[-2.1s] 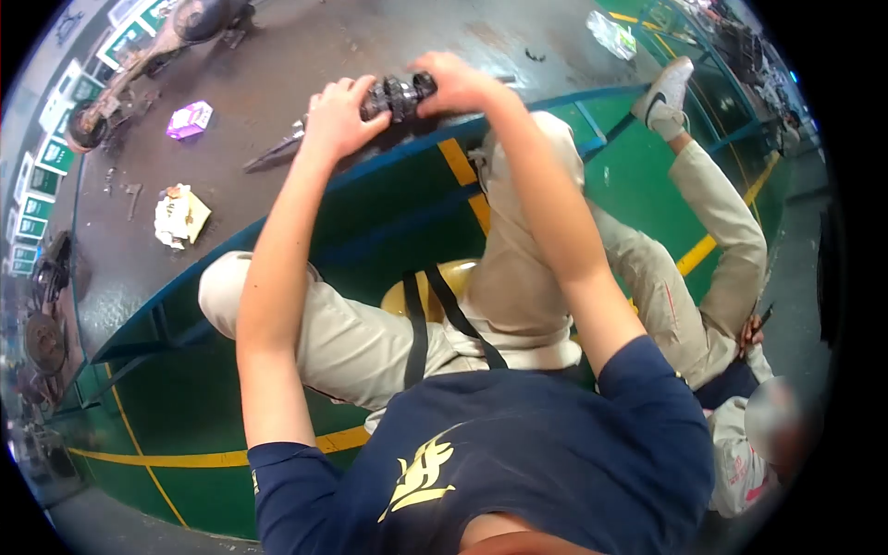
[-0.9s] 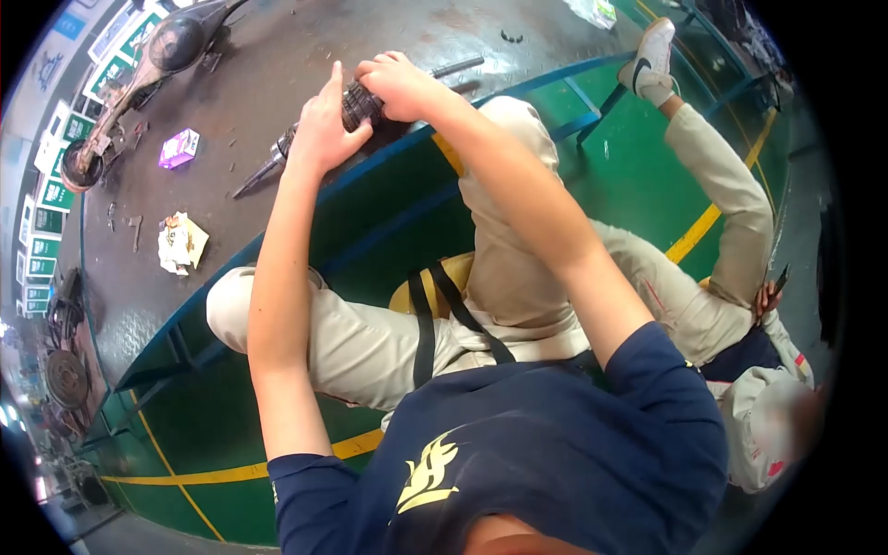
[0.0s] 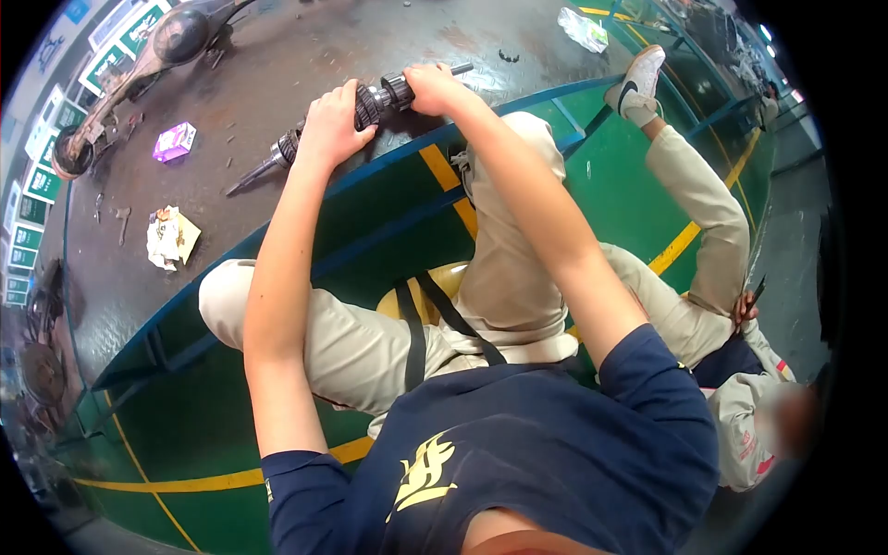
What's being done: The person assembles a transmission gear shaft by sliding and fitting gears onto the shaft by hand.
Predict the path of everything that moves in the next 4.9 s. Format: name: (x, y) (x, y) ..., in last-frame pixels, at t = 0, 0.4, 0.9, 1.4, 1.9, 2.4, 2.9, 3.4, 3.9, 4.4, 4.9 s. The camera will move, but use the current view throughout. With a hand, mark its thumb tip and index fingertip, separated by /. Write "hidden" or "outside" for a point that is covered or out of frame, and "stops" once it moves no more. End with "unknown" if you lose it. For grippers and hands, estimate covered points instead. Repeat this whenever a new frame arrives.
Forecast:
steel transmission shaft with gears: (352, 111) (354, 117) (347, 116) (333, 124) stops
left hand: (370, 126)/(356, 82) (375, 129)/(358, 83) (376, 125)/(357, 75) (261, 163)/(266, 148) (267, 164)/(270, 159) (273, 158)/(274, 154) (271, 155)/(273, 148) stops
right hand: (416, 97)/(410, 87) (416, 106)/(405, 80) (394, 103)/(381, 78) (395, 103)/(383, 81) (401, 108)/(381, 81) stops

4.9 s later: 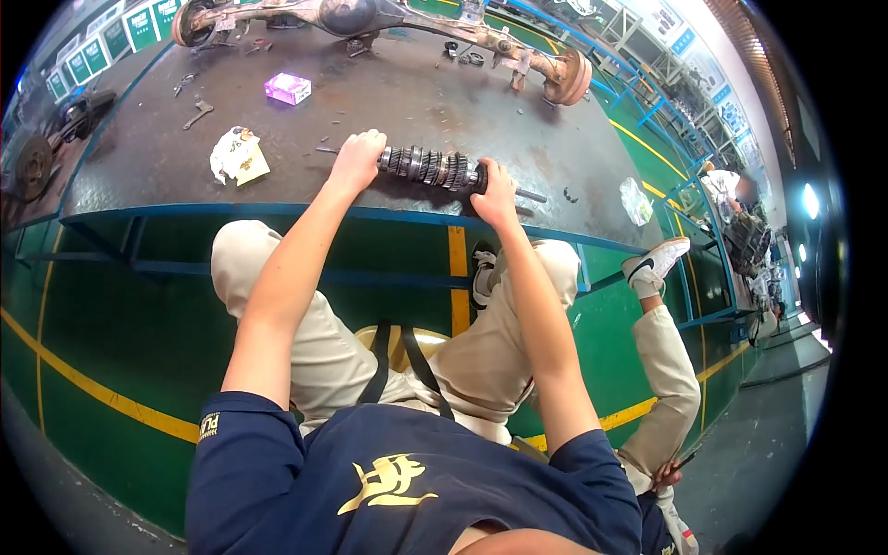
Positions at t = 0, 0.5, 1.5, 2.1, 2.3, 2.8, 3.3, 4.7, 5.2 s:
left hand: (372, 153)/(379, 148) (370, 156)/(376, 153) (371, 158)/(375, 152) (375, 178)/(374, 164) (391, 180)/(376, 159) (393, 181)/(377, 165) (393, 185)/(374, 167) (384, 182)/(376, 161) (384, 184)/(374, 158)
right hand: (479, 193)/(482, 161) (472, 184)/(482, 161) (474, 198)/(473, 161) (473, 199)/(473, 159) (471, 201)/(472, 162) (470, 202)/(474, 164) (470, 199)/(473, 165) (548, 211)/(551, 214) (498, 193)/(498, 156)

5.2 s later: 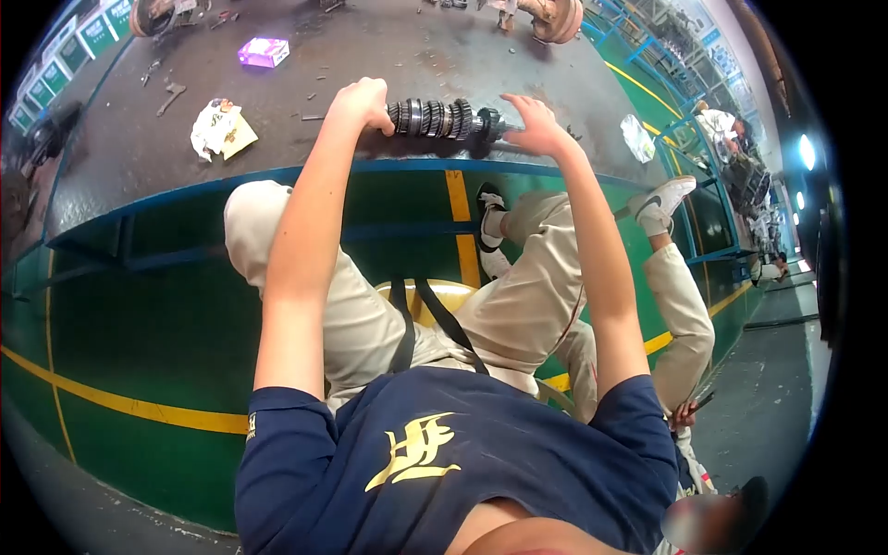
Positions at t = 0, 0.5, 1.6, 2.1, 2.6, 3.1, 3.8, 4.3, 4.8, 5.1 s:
right hand: (506, 134)/(502, 96) (491, 142)/(498, 115) (485, 147)/(497, 114) (484, 144)/(498, 110) (484, 145)/(499, 111) (482, 144)/(502, 109) (483, 141)/(494, 110) (484, 141)/(496, 113) (488, 144)/(503, 114) (489, 145)/(504, 113)

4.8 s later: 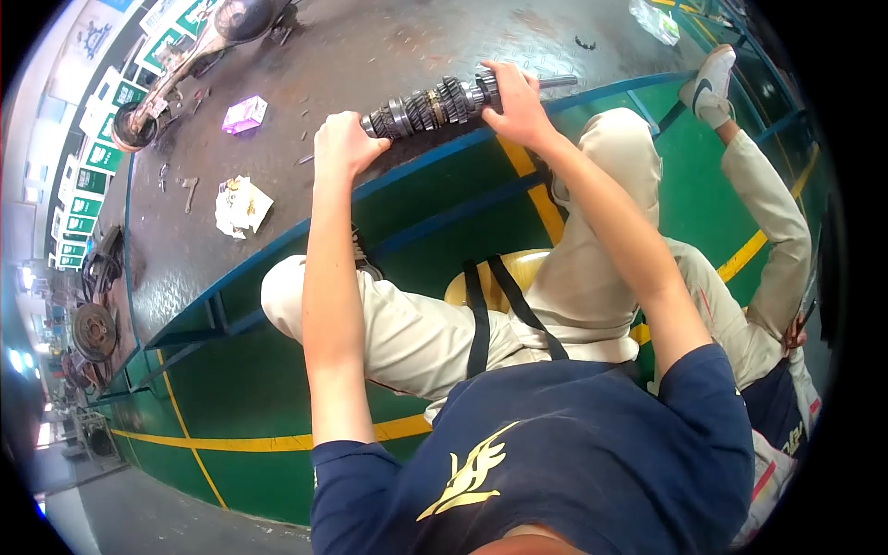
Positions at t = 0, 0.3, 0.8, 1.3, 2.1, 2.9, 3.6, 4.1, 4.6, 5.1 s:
right hand: (488, 105)/(486, 65) (489, 105)/(486, 64) (488, 105)/(484, 68) (489, 104)/(480, 69) (483, 107)/(472, 69) (471, 70)/(472, 52) (402, 136)/(396, 106) (445, 69)/(426, 45) (532, 99)/(515, 75) (512, 98)/(498, 77)

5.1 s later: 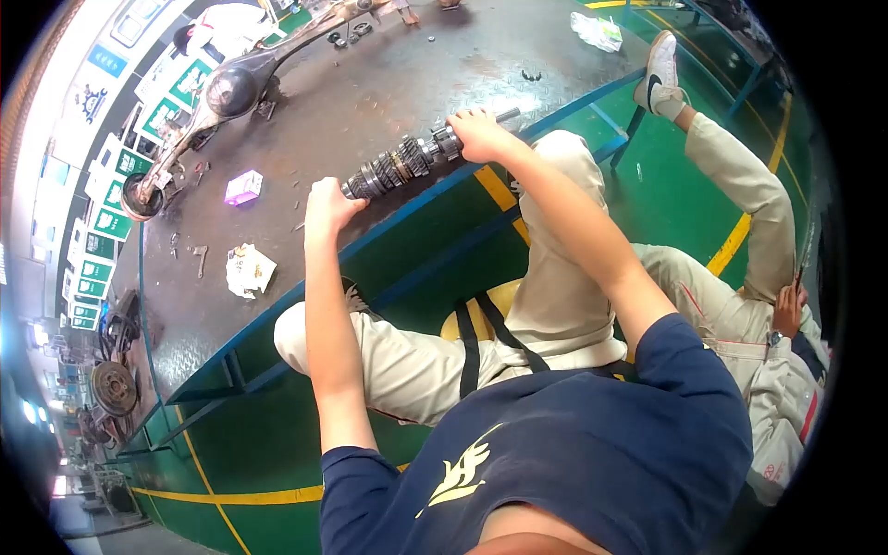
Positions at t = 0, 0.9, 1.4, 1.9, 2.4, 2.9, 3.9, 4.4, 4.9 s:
left hand: (365, 202)/(340, 195) (359, 200)/(352, 176) (360, 201)/(357, 185) (365, 200)/(358, 178) (376, 204)/(356, 169) (372, 209)/(354, 187) (385, 202)/(354, 165) (370, 214)/(346, 162) (363, 213)/(338, 167)
right hand: (467, 146)/(453, 128) (454, 158)/(447, 137) (450, 158)/(443, 135) (452, 160)/(445, 136) (461, 152)/(457, 144) (465, 148)/(447, 127) (473, 157)/(455, 131) (466, 142)/(454, 134) (471, 139)/(458, 133)

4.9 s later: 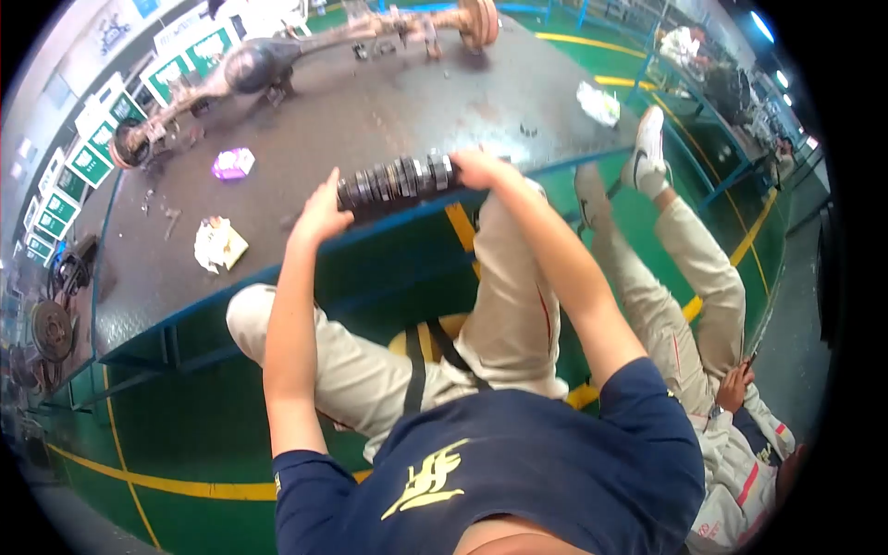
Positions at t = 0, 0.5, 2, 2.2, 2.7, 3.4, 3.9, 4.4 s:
left hand: (345, 216)/(333, 168) (327, 213)/(329, 170) (332, 204)/(331, 193) (322, 202)/(321, 191) (340, 218)/(328, 206) (338, 209)/(322, 200) (330, 208)/(326, 186) (359, 212)/(355, 186)
right hand: (460, 174)/(450, 166) (469, 172)/(459, 169) (463, 180)/(460, 161) (451, 182)/(445, 155) (434, 177)/(433, 155) (448, 169)/(449, 165) (437, 173)/(438, 157) (419, 174)/(426, 159)

